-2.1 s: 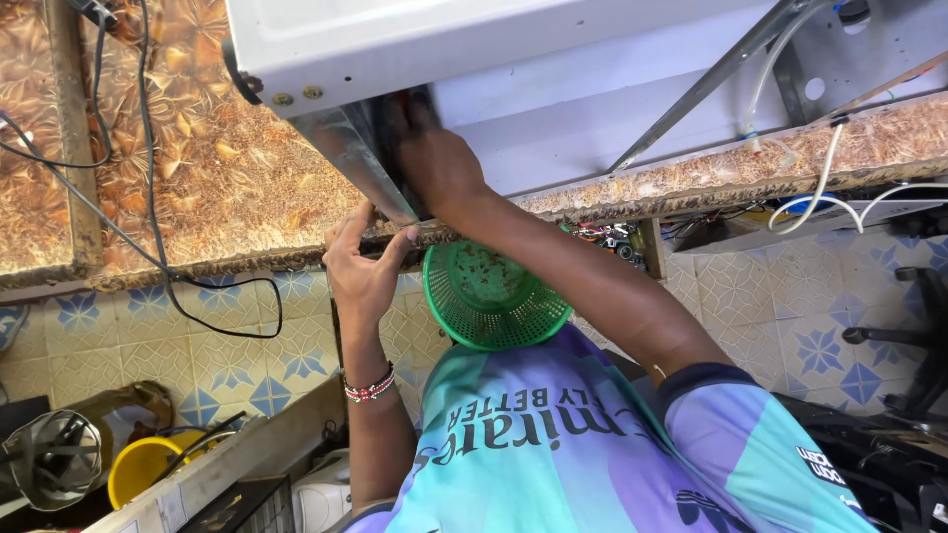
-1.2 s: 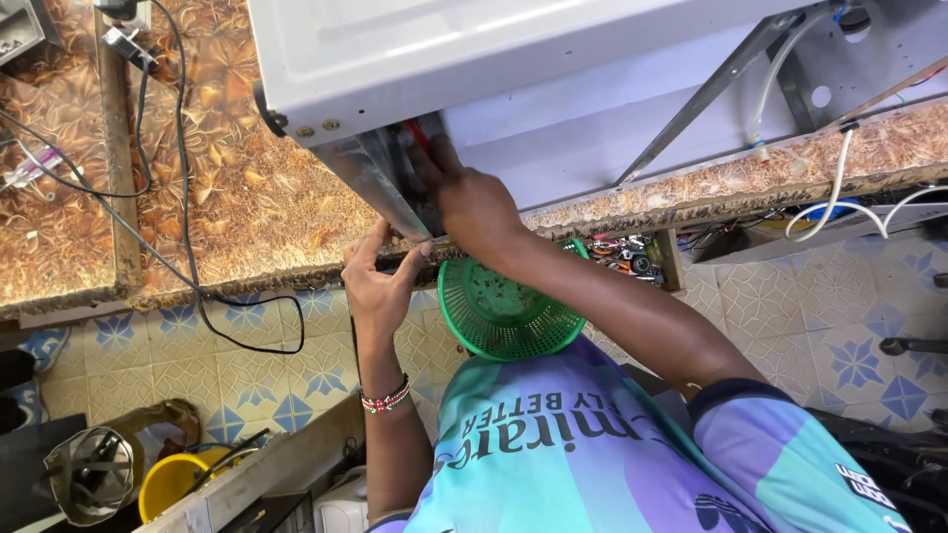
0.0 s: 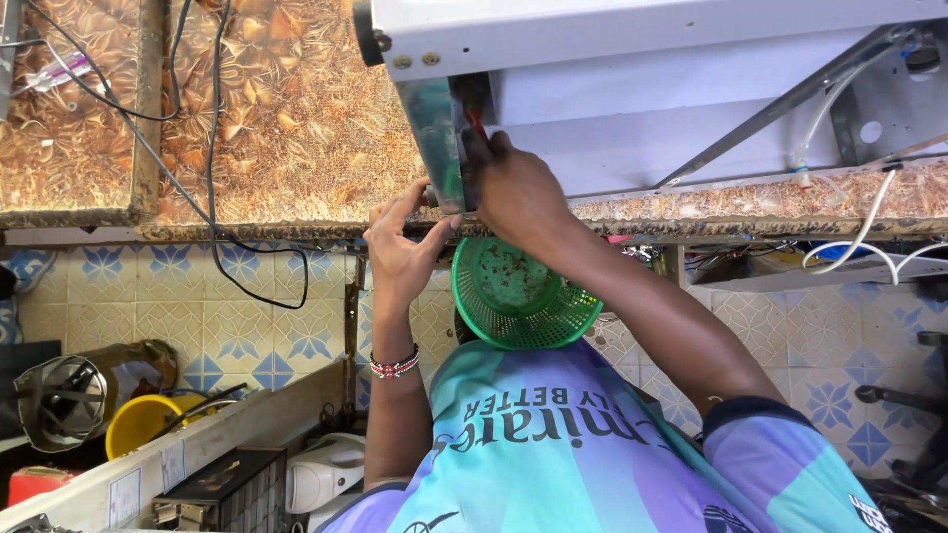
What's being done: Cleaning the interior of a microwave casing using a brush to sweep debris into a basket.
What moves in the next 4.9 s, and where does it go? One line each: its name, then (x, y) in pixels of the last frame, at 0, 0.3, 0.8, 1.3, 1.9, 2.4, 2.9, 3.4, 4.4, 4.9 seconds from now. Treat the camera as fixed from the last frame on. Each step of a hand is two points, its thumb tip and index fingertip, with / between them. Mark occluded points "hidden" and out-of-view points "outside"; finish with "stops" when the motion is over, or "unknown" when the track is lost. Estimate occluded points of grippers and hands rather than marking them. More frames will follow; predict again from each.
red-handled paintbrush: (476, 121) (472, 88) (492, 155) (473, 133) (482, 89) (485, 114) (489, 121) (468, 95) (465, 104) (461, 96)
right hand: (488, 183)/(468, 140) (531, 153)/(473, 90) (538, 177)/(511, 166) (505, 172)/(479, 145) (485, 148)/(479, 131) (509, 160)/(495, 124) (516, 161)/(503, 134) (470, 133)/(469, 90) (467, 146)/(461, 137) (477, 161)/(460, 94)

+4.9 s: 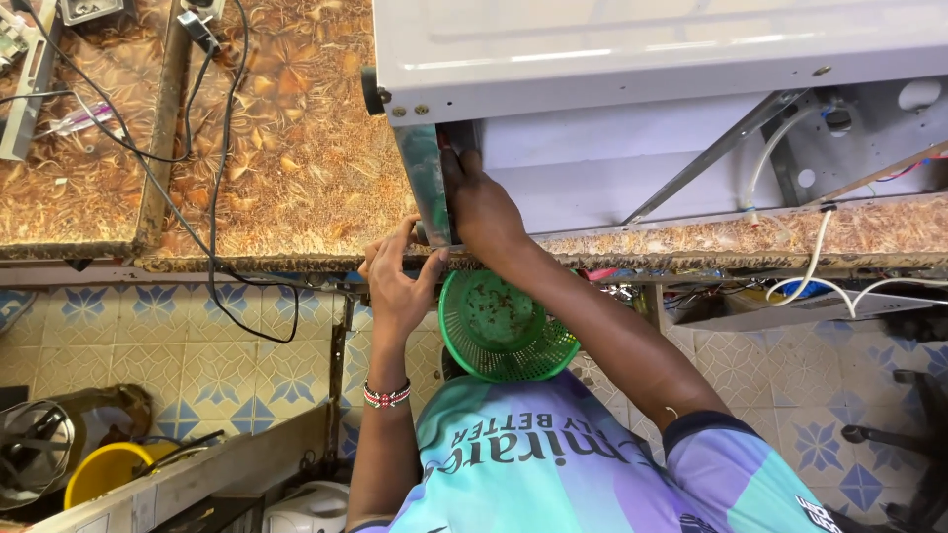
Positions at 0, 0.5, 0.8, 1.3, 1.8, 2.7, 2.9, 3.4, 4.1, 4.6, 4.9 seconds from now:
red-handled paintbrush: (446, 145) (448, 151) (475, 181) (502, 194) (464, 150) (524, 324) (526, 329) (532, 334) (547, 322) stops
left hand: (448, 251)/(418, 216) (447, 252)/(415, 218) (449, 255)/(414, 221) (447, 253)/(416, 219) (441, 253)/(426, 221) (456, 298)/(474, 288) (511, 311)/(500, 304) (508, 299)/(531, 320) (522, 305)/(517, 300) (503, 292)/(512, 291) (523, 281)/(539, 293)
right hand: (461, 201)/(445, 143) (466, 206)/(444, 148) (512, 215)/(483, 184) (533, 230)/(522, 201) (475, 189)/(453, 140) (582, 334)/(556, 320) (552, 345)/(549, 343) (541, 333)/(529, 337) (564, 324)/(550, 327) (561, 332)/(548, 334) (557, 326)/(541, 334)

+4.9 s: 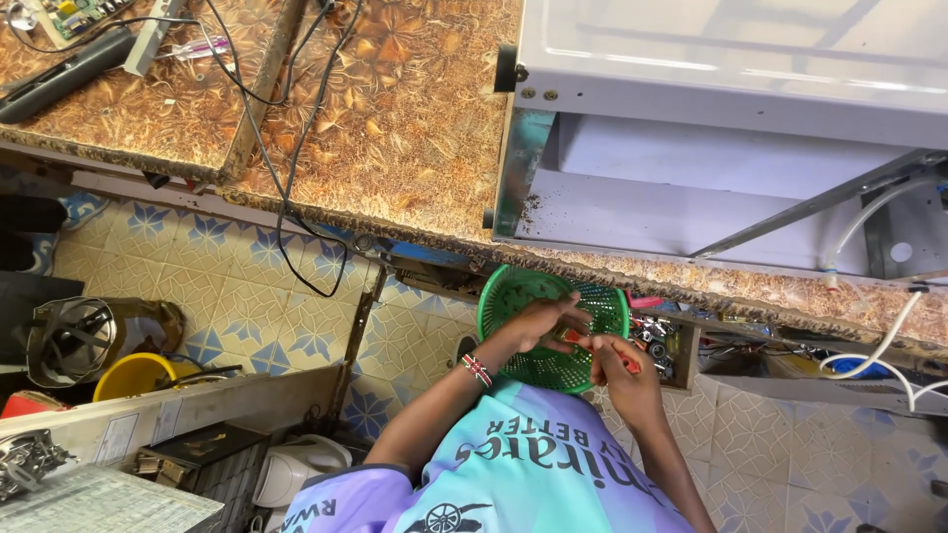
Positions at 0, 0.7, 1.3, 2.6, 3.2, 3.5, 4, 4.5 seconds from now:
red-handled paintbrush: (584, 341) (581, 337) (566, 338) (619, 339) (611, 338) (592, 339) (617, 331) (604, 342)
left hand: (573, 290)/(586, 306) (570, 286)/(578, 288) (557, 290)/(563, 294) (567, 312)/(583, 302) (562, 315)/(569, 309) (550, 298)/(556, 291) (575, 317)/(574, 286) (573, 306)/(578, 298)
right hand: (601, 341)/(583, 345) (576, 347)/(574, 338) (563, 370)/(557, 363) (684, 346)/(638, 338) (659, 345)/(630, 337) (594, 374)/(592, 348) (653, 359)/(633, 341) (603, 365)/(600, 344)

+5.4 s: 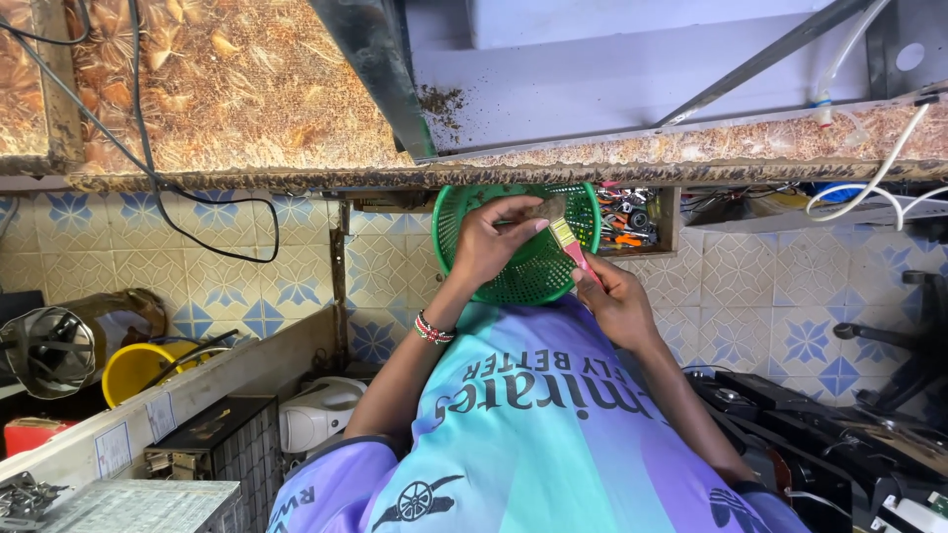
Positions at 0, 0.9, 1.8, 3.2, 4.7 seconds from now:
left hand: (545, 224)/(536, 196) (524, 220)/(534, 205) (524, 248)/(526, 239) (536, 235)/(537, 228) (532, 235)/(536, 224)
right hand: (576, 276)/(565, 254) (576, 274)/(573, 248) (572, 275)/(586, 247) (582, 278)/(565, 250) (567, 276)/(561, 259)

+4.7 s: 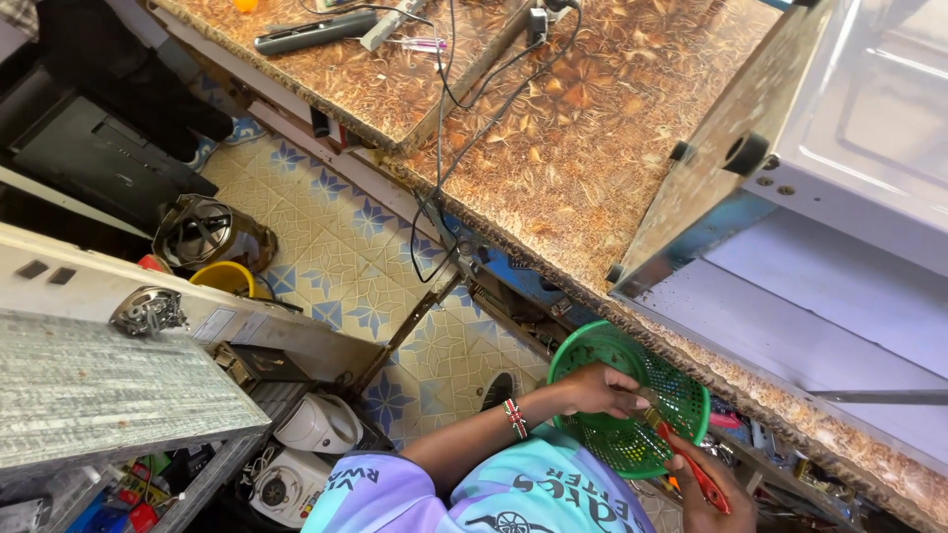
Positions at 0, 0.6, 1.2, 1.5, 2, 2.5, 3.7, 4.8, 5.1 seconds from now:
red-handled paintbrush: (670, 437) (660, 434) (666, 433) (641, 438) (810, 391) (782, 348) (779, 347) (703, 237) (686, 266)
left hand: (646, 405)/(650, 401) (637, 395)/(627, 407) (641, 380)/(655, 387) (633, 383)/(639, 415) (642, 382)/(665, 376) (628, 313)/(606, 258) (644, 321)/(634, 248) (645, 311)/(634, 251) (632, 302)/(629, 247)
right hand: (674, 454)/(671, 439) (658, 456)/(659, 427) (668, 467)/(669, 434) (653, 476)/(644, 446) (792, 422)/(808, 400) (785, 388)/(785, 359) (776, 385)/(774, 359) (692, 269)/(702, 246) (698, 299)/(686, 272)

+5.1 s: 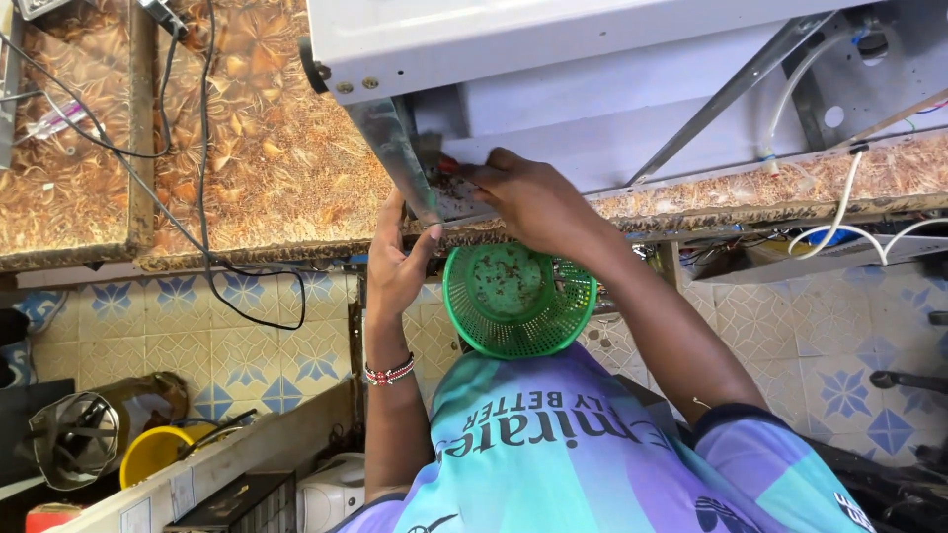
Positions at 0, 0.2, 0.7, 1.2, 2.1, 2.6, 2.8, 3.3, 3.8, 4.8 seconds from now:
red-handled paintbrush: (450, 166) (467, 140) (469, 140) (481, 168) (468, 160) (461, 192) (489, 160) (469, 196) (491, 188) (507, 189)
right hand: (480, 188)/(457, 170) (496, 173)/(479, 142) (497, 177)/(483, 144) (506, 198)/(495, 186) (496, 187)/(481, 172) (508, 206)/(481, 207) (531, 190)/(512, 164) (478, 198)/(472, 199) (516, 177)/(502, 181) (539, 173)/(528, 174)

